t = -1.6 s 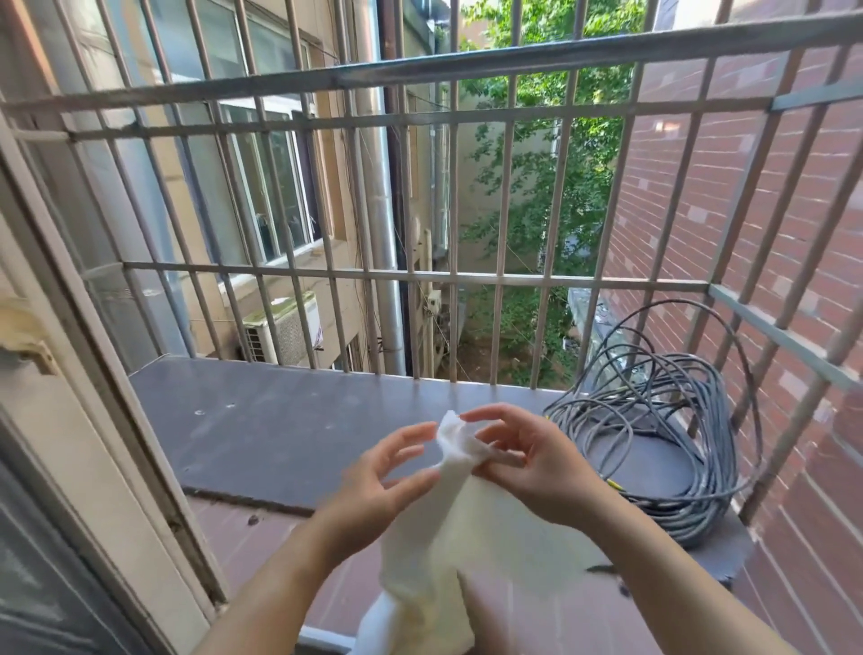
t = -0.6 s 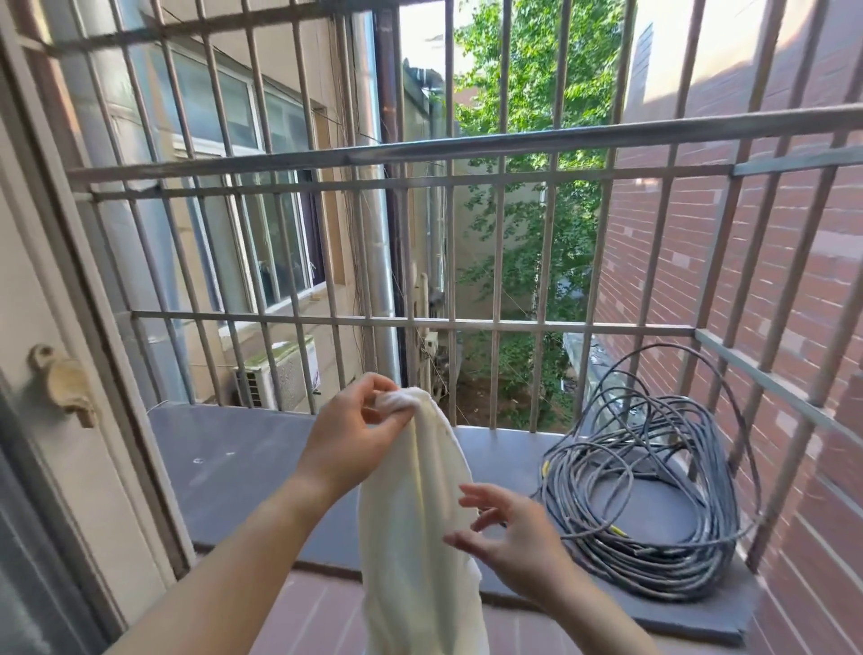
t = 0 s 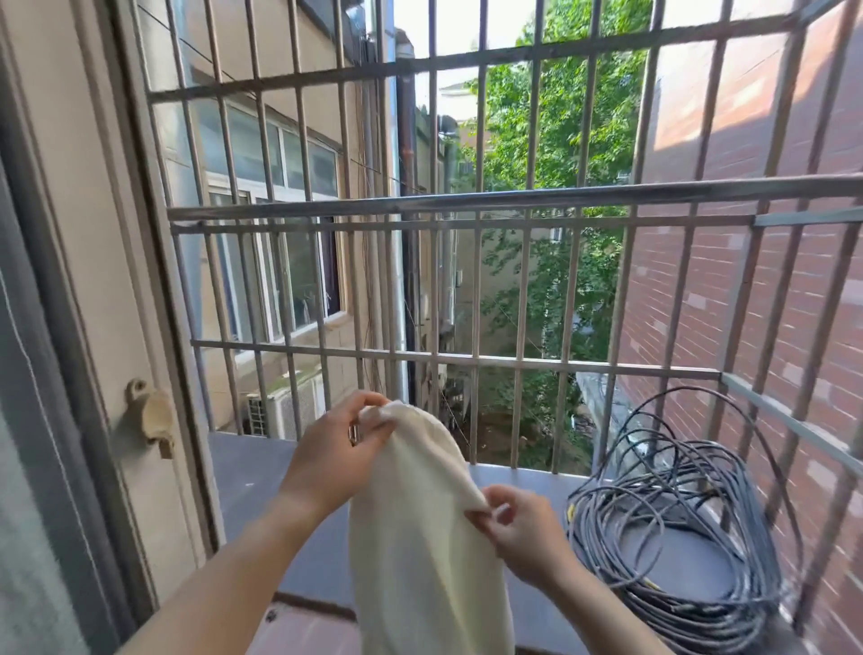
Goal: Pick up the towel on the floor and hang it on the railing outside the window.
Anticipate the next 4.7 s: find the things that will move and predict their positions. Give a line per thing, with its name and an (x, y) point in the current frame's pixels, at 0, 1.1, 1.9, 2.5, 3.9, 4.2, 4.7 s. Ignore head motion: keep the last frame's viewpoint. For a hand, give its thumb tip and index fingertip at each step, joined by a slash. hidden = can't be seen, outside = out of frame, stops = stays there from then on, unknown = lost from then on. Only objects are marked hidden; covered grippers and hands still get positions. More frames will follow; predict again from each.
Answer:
cream white towel: (430, 547) (594, 327) (575, 245) (582, 269) (568, 262) (574, 258) (578, 253)
left hand: (394, 418)/(394, 407) (515, 207)/(528, 182) (505, 128)/(516, 105) (547, 189)/(547, 184) (534, 174)/(531, 179) (527, 168)/(523, 181) (518, 213)/(520, 191)
right hand: (466, 512)/(473, 521) (642, 201)/(649, 196) (614, 118)/(617, 116) (605, 189)/(605, 186) (608, 173)/(608, 172) (602, 194)/(607, 193) (612, 183)/(614, 186)

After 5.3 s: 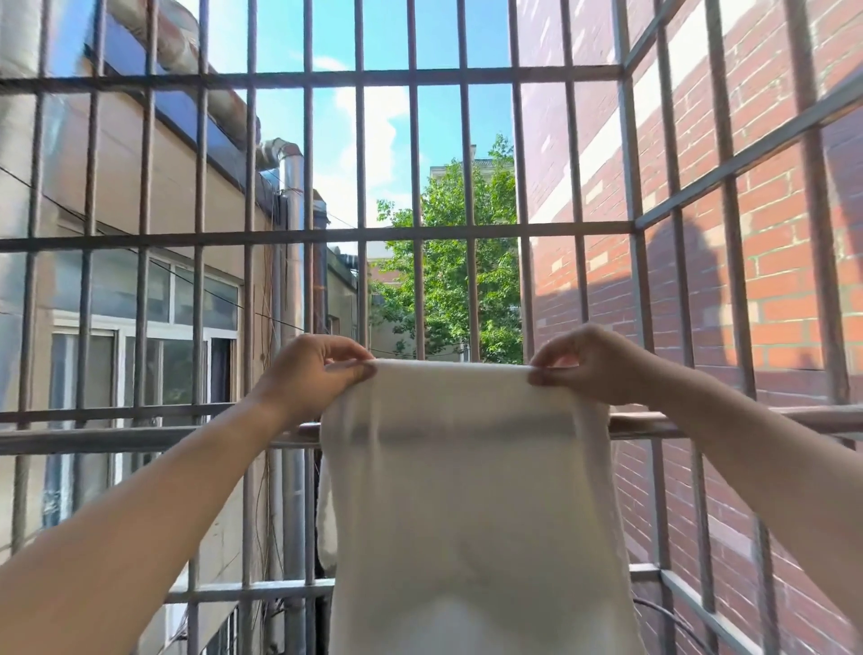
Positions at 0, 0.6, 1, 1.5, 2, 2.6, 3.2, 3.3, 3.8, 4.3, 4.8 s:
cream white towel: (475, 511) (477, 532) (477, 551) (482, 558) (478, 560) (455, 541) (456, 563) (457, 566) (457, 520) (467, 546) (466, 568)
left hand: (378, 367)/(377, 364) (371, 403)/(373, 401) (360, 429)/(361, 419) (378, 400)/(377, 394) (368, 401)/(362, 406) (346, 380)/(346, 376) (371, 434)/(370, 422) (370, 427)/(368, 419) (378, 357)/(375, 357) (368, 378)/(368, 389) (344, 457)/(352, 424)
right hand: (525, 380)/(523, 377) (514, 392)/(510, 391) (539, 444)/(530, 418) (587, 404)/(580, 400) (515, 438)/(518, 422) (492, 378)/(494, 371) (525, 447)/(518, 424) (521, 430)/(521, 419) (514, 353)/(514, 351) (502, 426)/(502, 420) (528, 434)/(529, 422)

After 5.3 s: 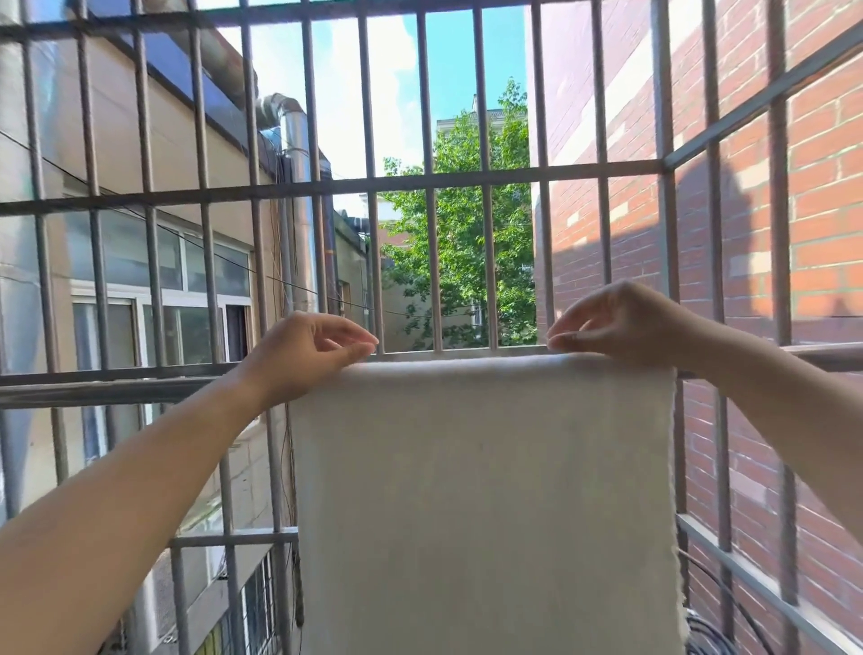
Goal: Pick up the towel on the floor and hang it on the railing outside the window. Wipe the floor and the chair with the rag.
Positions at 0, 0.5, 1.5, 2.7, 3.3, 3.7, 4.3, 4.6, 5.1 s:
cream white towel: (488, 500) (490, 512) (487, 624) (487, 624) hidden hidden hidden hidden hidden
left hand: (374, 352)/(378, 345) (386, 391)/(381, 372) (353, 526)/(364, 433) unknown
right hand: (550, 347)/(545, 340) (546, 396)/(537, 366) (523, 531)/(512, 440) unknown

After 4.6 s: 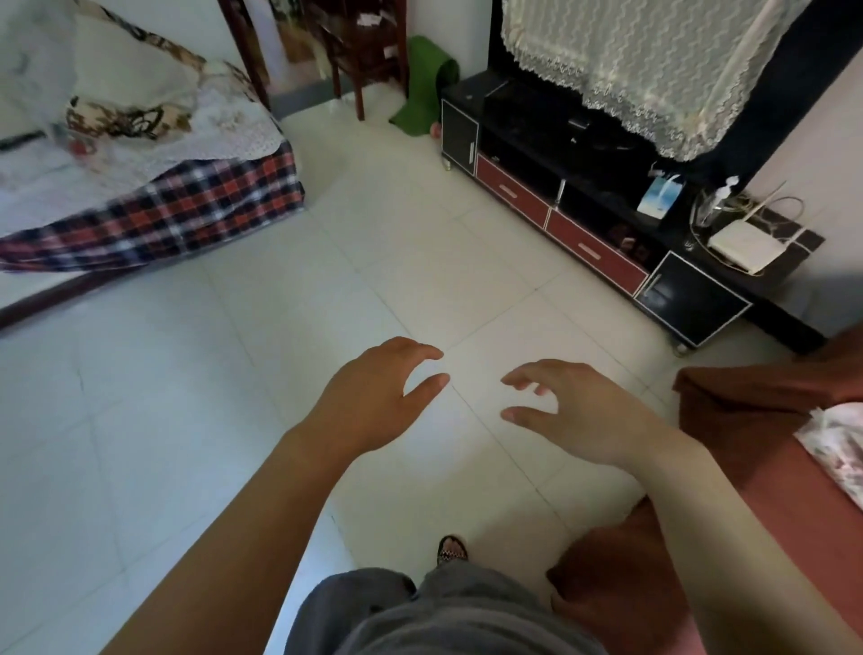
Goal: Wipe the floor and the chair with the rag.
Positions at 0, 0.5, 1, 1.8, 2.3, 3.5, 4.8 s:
left hand: (443, 372)/(444, 349) (346, 201)/(345, 195) (306, 90)/(307, 93) outside outside outside (344, 16)/(344, 20)
right hand: (500, 408)/(496, 379) (387, 214)/(386, 205) (349, 96)/(352, 97) outside outside outside (362, 20)/(363, 18)

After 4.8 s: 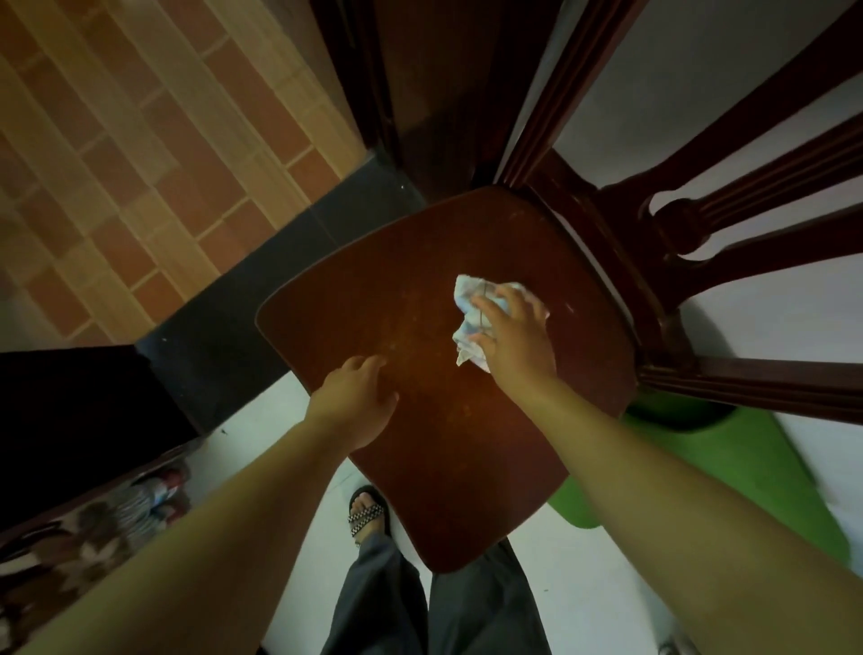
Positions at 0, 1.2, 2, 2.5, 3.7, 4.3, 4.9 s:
small white and lilac checked rag: (488, 319) hidden hidden hidden hidden hidden outside

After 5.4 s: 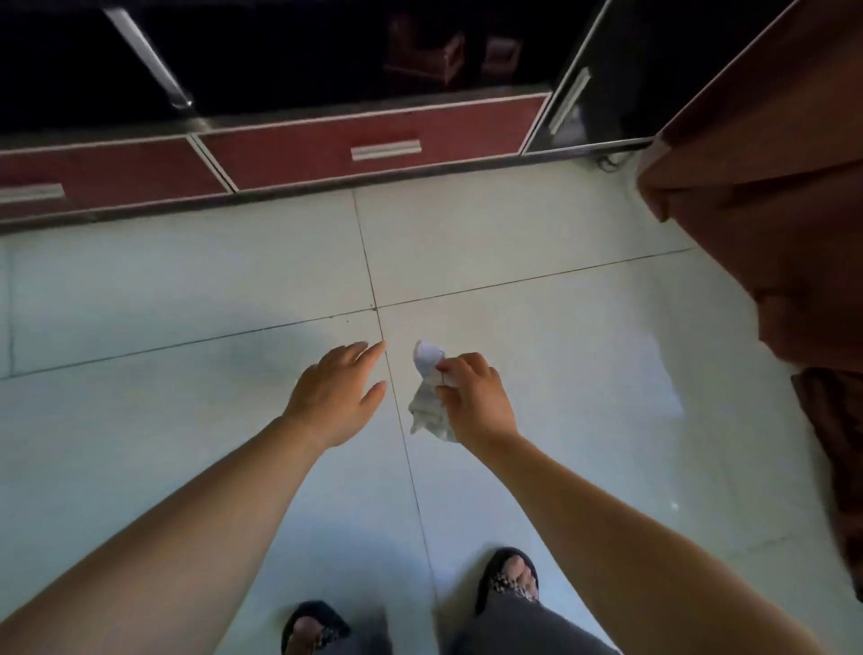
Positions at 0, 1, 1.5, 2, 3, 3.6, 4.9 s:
small white and lilac checked rag: (436, 394) (437, 333) (451, 274) (453, 255) (411, 289) (402, 252) (388, 291)
left hand: (383, 378)/(380, 339) (381, 301)/(376, 270) (379, 303)/(376, 271) (381, 304)/(371, 268) (370, 304)/(354, 271) (329, 315)/(304, 283) (333, 318)/(307, 284)
right hand: (444, 381)/(437, 374) (416, 333)/(425, 312) (431, 268)/(446, 249) (435, 249)/(446, 230) (391, 293)/(392, 268) (380, 251)/(380, 230) (370, 295)/(367, 278)

